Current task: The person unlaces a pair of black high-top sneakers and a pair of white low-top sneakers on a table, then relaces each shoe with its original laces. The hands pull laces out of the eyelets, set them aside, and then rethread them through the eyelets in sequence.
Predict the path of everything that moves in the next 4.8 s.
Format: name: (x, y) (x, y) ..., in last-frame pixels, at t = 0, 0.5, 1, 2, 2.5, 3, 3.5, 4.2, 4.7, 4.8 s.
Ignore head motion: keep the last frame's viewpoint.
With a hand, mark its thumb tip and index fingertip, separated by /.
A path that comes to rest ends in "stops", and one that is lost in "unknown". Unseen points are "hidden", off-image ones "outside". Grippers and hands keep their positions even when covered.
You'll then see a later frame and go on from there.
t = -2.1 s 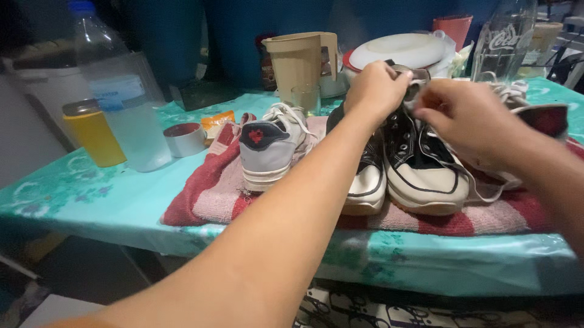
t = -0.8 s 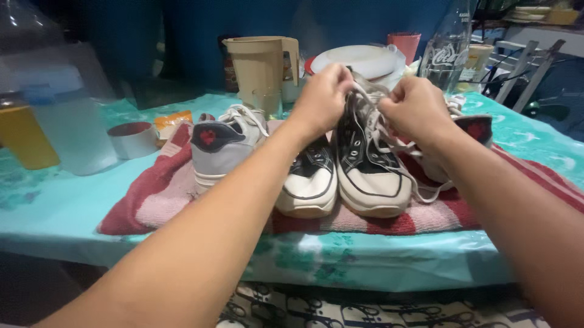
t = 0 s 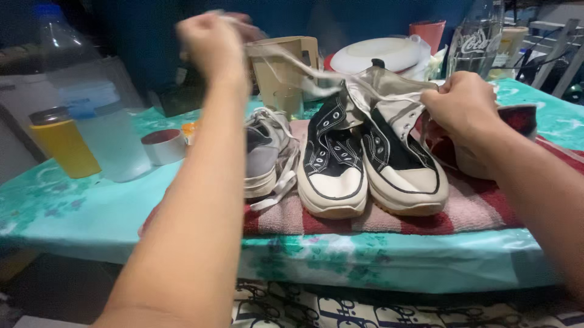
black high-top sneaker: (398, 150) (390, 151) (394, 156) (382, 157) (385, 153) (386, 154) (386, 156) (385, 156) (387, 157) (387, 152)
white shoelace: (283, 59) (368, 112) (369, 96) (333, 57) (230, 14) (209, 44) (363, 93) (361, 99) (231, 41) (285, 43)
left hand: (212, 20)/(212, 15) (342, 113)/(324, 108) (350, 125)/(342, 96) (297, 65)/(294, 81) (263, 46)/(261, 57) (280, 65)/(258, 74) (351, 121)/(339, 115) (342, 125)/(332, 125) (216, 30)/(213, 52) (260, 49)/(261, 65)
right hand: (430, 99)/(437, 106) (420, 105)/(430, 111) (392, 106)/(412, 96) (386, 119)/(394, 118) (403, 118)/(410, 118) stops

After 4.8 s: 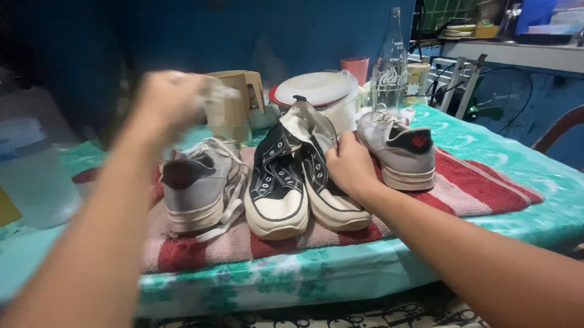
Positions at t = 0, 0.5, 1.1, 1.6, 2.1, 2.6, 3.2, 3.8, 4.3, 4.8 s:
black high-top sneaker: (326, 178) (324, 187) (321, 186) (361, 172) (381, 172) (397, 170) stops
black high-top sneaker: (276, 180) (276, 180) (272, 187) (307, 169) (330, 169) (337, 168) stops
white low-top sneaker: (398, 150) (398, 150) (398, 150) (398, 150) (414, 125) (317, 93) (305, 184) (291, 201) stops
white shoelace: (212, 93) (210, 151) (213, 171) stops
off-white flat shoelace: (388, 118) (388, 118) (388, 118) (358, 103) (325, 86) (289, 67) (301, 192) (282, 204) (291, 188) (301, 188)
left hand: (198, 90)/(200, 104) (242, 170)/(240, 165) (274, 153)/(267, 153) (315, 146)/(294, 142) (323, 157)/(304, 142) (298, 148)/(303, 167) (295, 163)/(276, 161) (293, 178)/(289, 188) (302, 183)/(303, 182) (302, 183)/(306, 186)
right hand: (334, 148)/(341, 147) (310, 162)/(325, 150) (312, 153)/(317, 155) (344, 134)/(366, 135) (411, 121)/(421, 102) (342, 70)/(348, 36) (314, 115)/(294, 110) (300, 190)/(293, 184) (312, 169)/(311, 169) (326, 157)/(326, 159)

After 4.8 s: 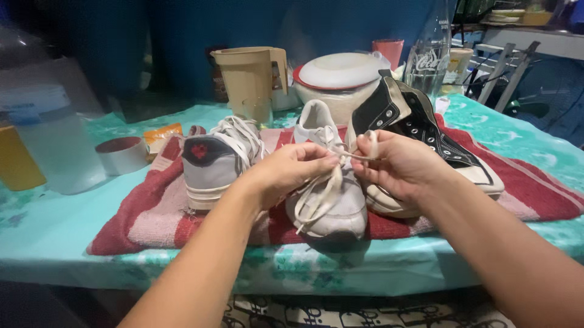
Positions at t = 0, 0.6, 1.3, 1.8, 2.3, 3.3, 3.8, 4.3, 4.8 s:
off-white flat shoelace: (330, 169) (334, 171) (324, 191) (325, 186) (327, 186) (326, 186) (322, 187) (323, 184) (321, 188)
left hand: (335, 163)/(337, 167) (332, 167)/(323, 168) (329, 172)/(328, 166) (337, 166)/(341, 155) (334, 172)/(326, 163) (334, 166)/(321, 145) (335, 159)/(327, 145) (332, 166)/(334, 160) (330, 163)/(334, 161)
right hand: (361, 138)/(361, 140) (398, 119)/(404, 112) (336, 182)/(345, 174) (340, 177)/(349, 173) (337, 182)/(343, 165) (343, 179)/(345, 161) (343, 174)/(343, 157) (340, 172)/(341, 169) (336, 167)/(343, 164)

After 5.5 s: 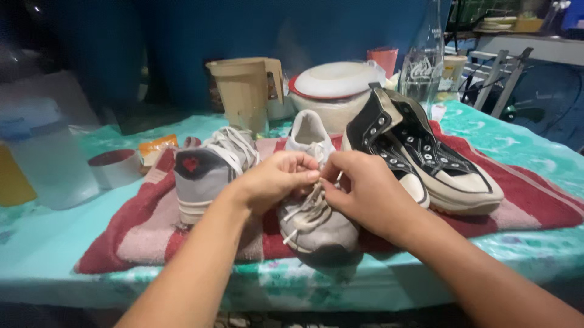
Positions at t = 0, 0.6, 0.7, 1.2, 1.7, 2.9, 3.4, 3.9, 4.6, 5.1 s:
off-white flat shoelace: (312, 199) (310, 201) (310, 201) (316, 191) (324, 182) (312, 174) (315, 176) (319, 160) (303, 175) (306, 170)
left hand: (318, 176)/(321, 173) (322, 175)/(323, 172) (323, 176)/(322, 174) (318, 169)/(318, 169) (320, 175)/(322, 179) (263, 110)/(268, 120) (219, 42)/(218, 51) (317, 176)/(312, 176) (308, 186)/(306, 188) (318, 164)/(315, 170)
right hand: (323, 189)/(328, 181) (322, 191)/(329, 185) (321, 190)/(332, 187) (325, 189)/(330, 178) (345, 167)/(343, 167) (325, 185)/(337, 180) (325, 166)/(337, 183) (348, 140)/(348, 134) (324, 169)/(336, 167) (324, 171)/(333, 168)

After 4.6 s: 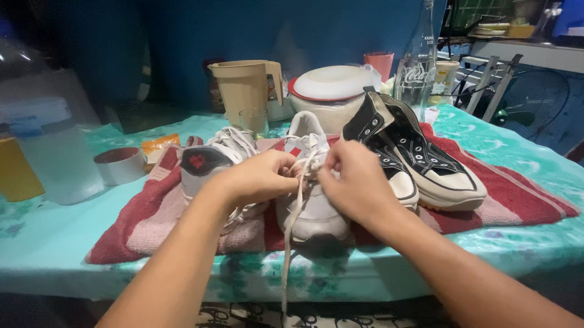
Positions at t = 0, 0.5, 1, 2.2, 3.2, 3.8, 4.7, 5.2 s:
off-white flat shoelace: (301, 175) (304, 170) (307, 168) (306, 165) (307, 166) (304, 163) (315, 173) (315, 173)
left hand: (306, 185)/(304, 188) (315, 165)/(313, 169) (310, 168)/(307, 165) (310, 167)/(321, 162) (307, 155)/(308, 163) (279, 123)/(276, 114) (257, 116)/(244, 114) (314, 191)/(296, 182)
right hand: (321, 169)/(333, 167) (321, 170)/(330, 168) (313, 162)/(320, 161) (315, 169)/(320, 149) (322, 171)/(321, 169) (324, 173)/(329, 148) (402, 120)/(416, 96) (322, 191)/(340, 180)

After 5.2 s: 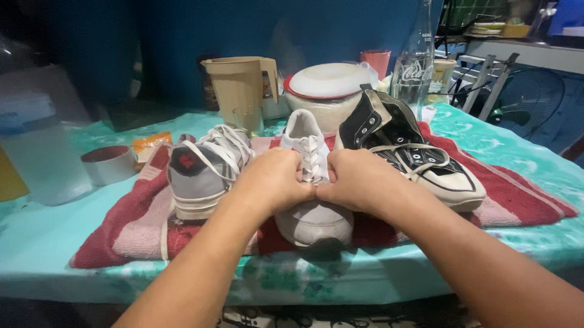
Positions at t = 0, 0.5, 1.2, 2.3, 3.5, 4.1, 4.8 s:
white low-top sneaker: (310, 180) (310, 180) (310, 180) (310, 180) (317, 188) (317, 194) (306, 183)
off-white flat shoelace: (312, 173) (311, 171) (309, 167) (297, 169) (337, 177) (328, 183) (322, 183)
left hand: (311, 192)/(293, 183) (308, 193)/(292, 184) (317, 192)/(292, 182) (299, 194)/(281, 200) (307, 195)/(295, 193) (308, 196)/(290, 191) (304, 195)/(288, 193)
right hand: (319, 191)/(337, 181) (316, 186)/(318, 177) (319, 185)/(316, 180) (308, 192)/(302, 186) (406, 141)/(410, 145) unknown

